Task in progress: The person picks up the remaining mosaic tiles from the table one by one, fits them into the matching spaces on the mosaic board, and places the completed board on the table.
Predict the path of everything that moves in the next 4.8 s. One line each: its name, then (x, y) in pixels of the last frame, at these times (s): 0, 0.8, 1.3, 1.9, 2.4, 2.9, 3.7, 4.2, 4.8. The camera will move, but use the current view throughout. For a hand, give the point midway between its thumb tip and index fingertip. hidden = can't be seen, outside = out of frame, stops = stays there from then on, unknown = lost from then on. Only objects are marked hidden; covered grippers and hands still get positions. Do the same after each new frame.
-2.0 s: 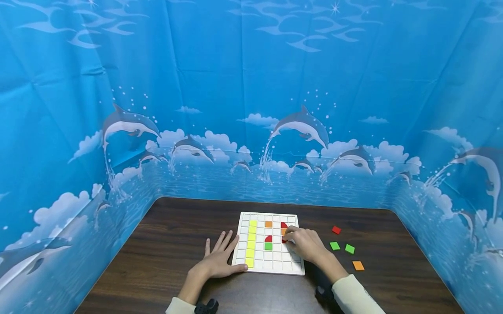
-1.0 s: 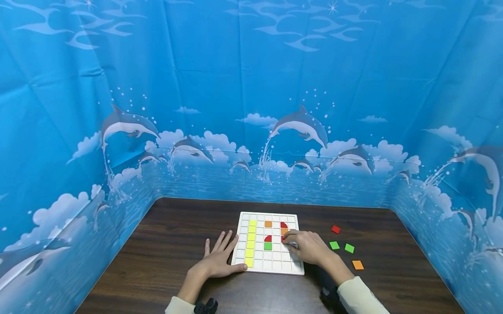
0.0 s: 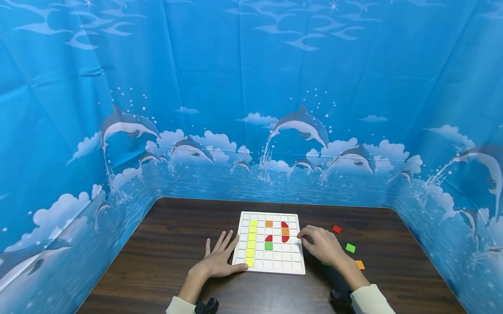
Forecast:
orange square tile: (360, 264) (359, 264) (358, 264) (359, 266) (357, 265) (350, 261) (319, 242) (306, 237) (298, 232)
right hand: (294, 241) (334, 249) (354, 265) (354, 272) (353, 272) (346, 267) (316, 248) (302, 243) (293, 237)

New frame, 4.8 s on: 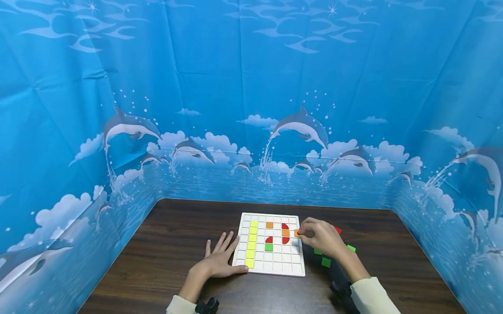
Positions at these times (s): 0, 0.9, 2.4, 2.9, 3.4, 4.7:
orange square tile: (298, 233) (288, 229) (278, 224) stops
right hand: (293, 238) (284, 231) (272, 226) (271, 228) (272, 228) (281, 227)

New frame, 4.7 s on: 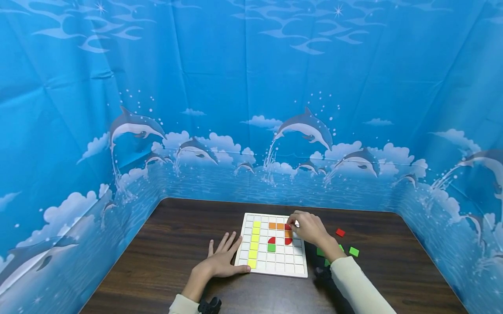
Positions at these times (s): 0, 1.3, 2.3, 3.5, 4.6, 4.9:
right hand: (284, 227) (316, 230) (335, 234) (335, 237) (330, 233) (327, 233)

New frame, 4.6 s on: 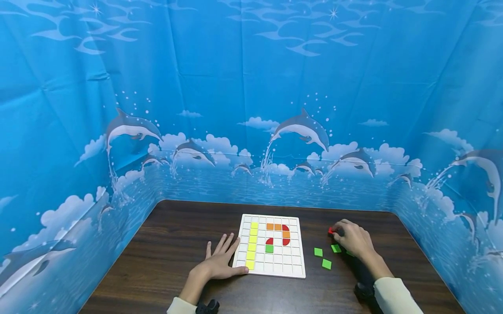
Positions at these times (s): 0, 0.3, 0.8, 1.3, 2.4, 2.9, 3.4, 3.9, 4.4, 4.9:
red square tile: (332, 231) (330, 230) (324, 230) (317, 227) (303, 227) (295, 228) (288, 230) (283, 233) (280, 237) (278, 240)
right hand: (327, 234) (325, 233) (320, 233) (313, 232) (298, 232) (290, 233) (283, 234) (278, 237) (275, 240) (273, 243)

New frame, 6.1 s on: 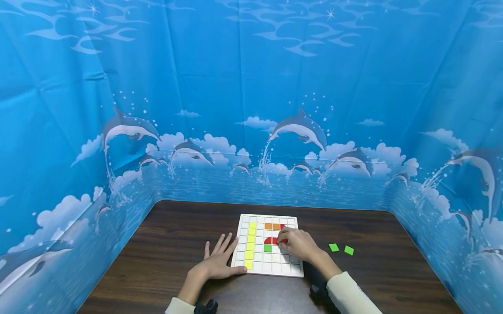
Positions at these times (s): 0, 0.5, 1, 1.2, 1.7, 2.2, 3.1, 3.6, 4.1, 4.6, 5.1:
right hand: (272, 246) (275, 245) (285, 243) (291, 242) (308, 241) (322, 243) (330, 251) stops

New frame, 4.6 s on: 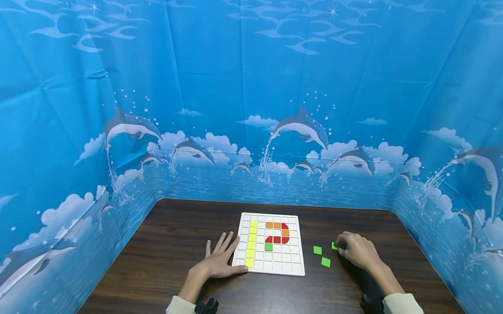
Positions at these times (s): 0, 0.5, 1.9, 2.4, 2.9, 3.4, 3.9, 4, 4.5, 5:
green square tile: (335, 246) (334, 245) (327, 242) (321, 241) (315, 240) (307, 239) (298, 238) (295, 238) (286, 241) (275, 247)
right hand: (331, 250) (330, 249) (324, 247) (318, 246) (312, 245) (303, 244) (293, 243) (291, 243) (282, 246) (272, 250)

